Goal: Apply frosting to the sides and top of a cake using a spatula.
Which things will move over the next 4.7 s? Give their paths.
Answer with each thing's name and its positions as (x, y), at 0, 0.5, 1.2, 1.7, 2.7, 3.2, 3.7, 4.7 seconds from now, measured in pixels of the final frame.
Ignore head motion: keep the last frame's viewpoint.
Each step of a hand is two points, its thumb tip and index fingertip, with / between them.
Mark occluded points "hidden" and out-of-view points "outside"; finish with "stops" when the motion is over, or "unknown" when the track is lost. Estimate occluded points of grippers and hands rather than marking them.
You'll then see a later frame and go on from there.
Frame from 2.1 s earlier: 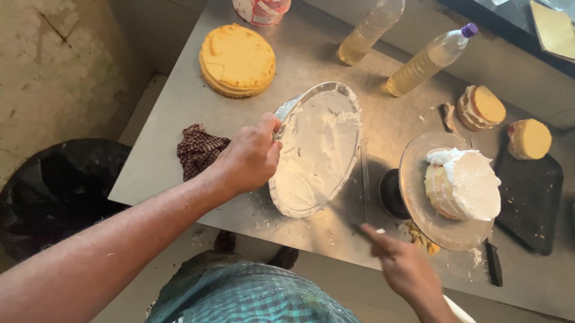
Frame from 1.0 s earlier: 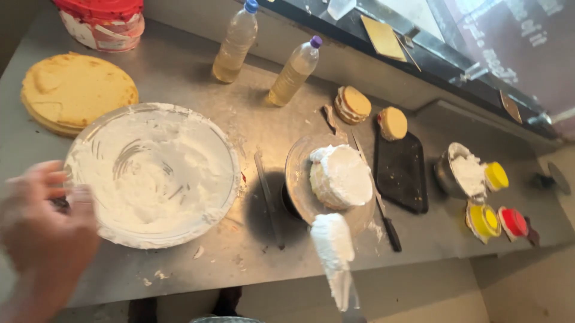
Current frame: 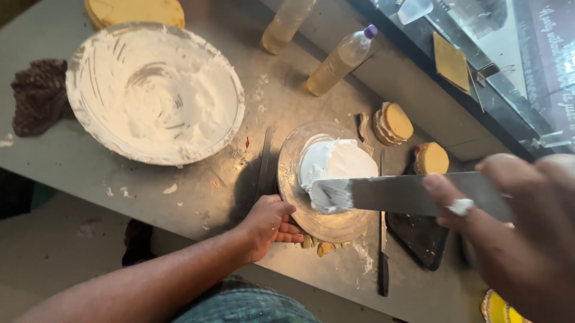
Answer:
large metal frosting bowl: (155, 93) (155, 93) (155, 93) (155, 93) (155, 93) (159, 104) (159, 102) (162, 106)
white-handled icing spatula: (413, 195) (375, 183) (362, 179) (370, 181) (352, 96) (211, 176) (208, 198) (166, 188)
left hand: (292, 204)/(302, 208) (286, 190)/(293, 197) (283, 173)/(285, 182) (282, 157)/(280, 160) (271, 181)/(276, 187) (91, 130)/(88, 127) (80, 100)/(80, 85) (81, 106)/(80, 81)
right hand: (443, 212)/(428, 177) (417, 199)/(397, 166) (419, 183)/(386, 151) (403, 191)/(393, 164) (399, 120)/(396, 95) (235, 224)/(233, 191) (237, 238)/(237, 215) (194, 227)/(187, 201)

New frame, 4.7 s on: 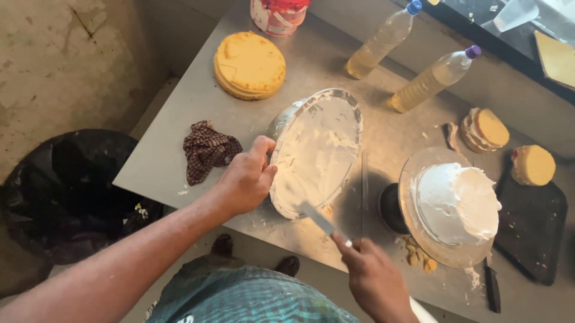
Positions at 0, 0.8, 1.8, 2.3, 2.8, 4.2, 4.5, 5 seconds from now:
large metal frosting bowl: (314, 153) (317, 153) (274, 138) (277, 129) stops
white-handled icing spatula: (322, 223) (330, 230) (354, 276) outside hidden (561, 237) (551, 216) (551, 223)
round cake turntable: (446, 208) (446, 208) (446, 208) (446, 208) (453, 200) (456, 209) stops
white frosted layer cake: (457, 204) (457, 204) (457, 204) (457, 204) (466, 193) (465, 201) (471, 205) (470, 202)
left hand: (274, 167)/(271, 147) (275, 166)/(273, 149) (232, 152)/(229, 139) (370, 239)/(364, 240) (418, 199)/(418, 200) (423, 212)/(423, 217) (434, 230)/(433, 233) (430, 217)/(427, 218)
right hand: (355, 257)/(343, 234) (364, 258)/(349, 235) (373, 308)/(365, 309) outside unknown

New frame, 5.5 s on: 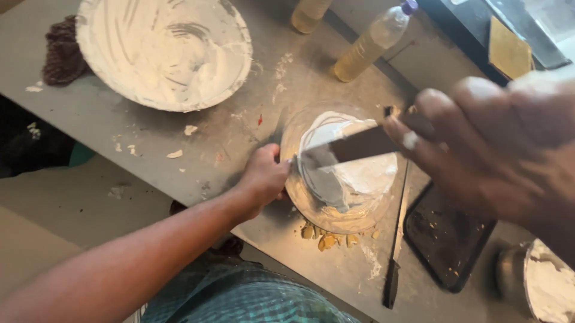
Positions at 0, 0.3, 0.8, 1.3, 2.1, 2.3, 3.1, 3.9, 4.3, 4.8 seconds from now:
white-handled icing spatula: (364, 144) (397, 177) (393, 175) (393, 177) (386, 149) (394, 178) (387, 153) (382, 159) (392, 172) (387, 162)
left hand: (293, 158)/(296, 158) (290, 130)/(287, 126) (288, 124)/(284, 113) (295, 126)/(290, 116) (296, 150)/(296, 151) (296, 132)/(293, 125) (298, 143)/(298, 146) (302, 165)/(302, 165) (300, 159)/(296, 154) (304, 161)/(301, 162)
right hand: (448, 149)/(401, 124) (459, 177)/(415, 154) (467, 176)/(416, 146) (464, 186)/(410, 148) (457, 167)/(411, 123) (481, 164)/(436, 148) (460, 156)/(413, 123) (493, 143)/(433, 134) (465, 164)/(421, 129) (493, 163)/(435, 137)

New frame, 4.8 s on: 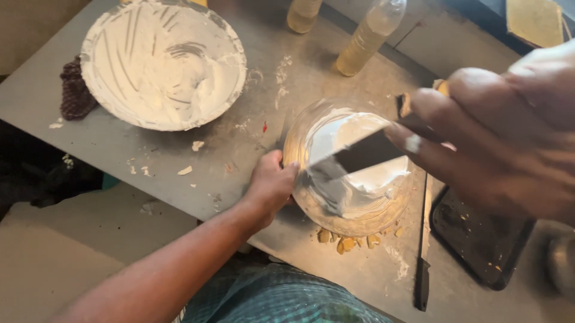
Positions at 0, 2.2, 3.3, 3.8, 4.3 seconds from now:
large metal frosting bowl: (164, 65) (158, 65) (169, 75) stops
white-handled icing spatula: (368, 152) hidden hidden hidden (435, 311)
round cake turntable: (346, 168) (350, 165) (350, 165) (346, 163) (366, 178)
white frosted layer cake: (358, 160) (365, 156) (365, 156) (355, 152) (382, 171)
left hand: (299, 159)/(298, 161) (95, 97)/(99, 97) (207, 182)/(211, 193) (341, 102)/(335, 111) (315, 223)/(317, 231)

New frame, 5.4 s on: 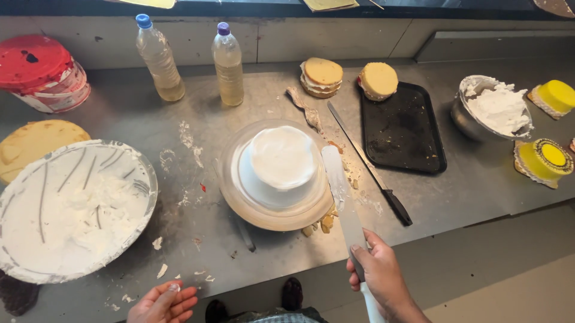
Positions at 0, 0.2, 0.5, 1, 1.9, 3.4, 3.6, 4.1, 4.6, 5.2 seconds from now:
white-handled icing spatula: (349, 223) (347, 224) (346, 226) (346, 235) (126, 229) hidden (378, 131) (348, 155) (343, 164) (330, 180)
left hand: (174, 286)/(180, 285) (182, 295)/(187, 293) (174, 297)/(180, 296) (177, 297)/(184, 294) (13, 274)/(20, 266) (229, 211)/(262, 198) (233, 214)/(256, 205) (239, 209)/(262, 206) (226, 202)/(250, 200) (214, 197)/(241, 192)
right hand: (352, 244)/(348, 232) (351, 246)/(353, 230) (349, 249)/(359, 232) (349, 261)/(344, 248) (182, 257)/(160, 236) unknown

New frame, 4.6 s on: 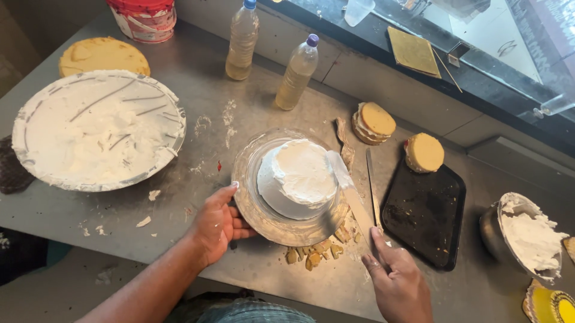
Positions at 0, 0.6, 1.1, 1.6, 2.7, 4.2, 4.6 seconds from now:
white-handled icing spatula: (357, 208) (337, 216) (360, 216) (333, 230) (361, 212) (320, 215) (349, 213)
left hand: (233, 186)/(254, 196) (226, 176)/(250, 184) (233, 183)/(256, 197) (235, 191)/(259, 208) (241, 194)/(270, 218) (234, 185)/(269, 209) (222, 180)/(262, 197)
right hand: (362, 257)/(376, 231) (351, 258)/(363, 227) (364, 268)/(376, 241) (339, 276)/(348, 244) (360, 263)/(374, 237) (327, 268)/(339, 235) (349, 259)/(361, 231)

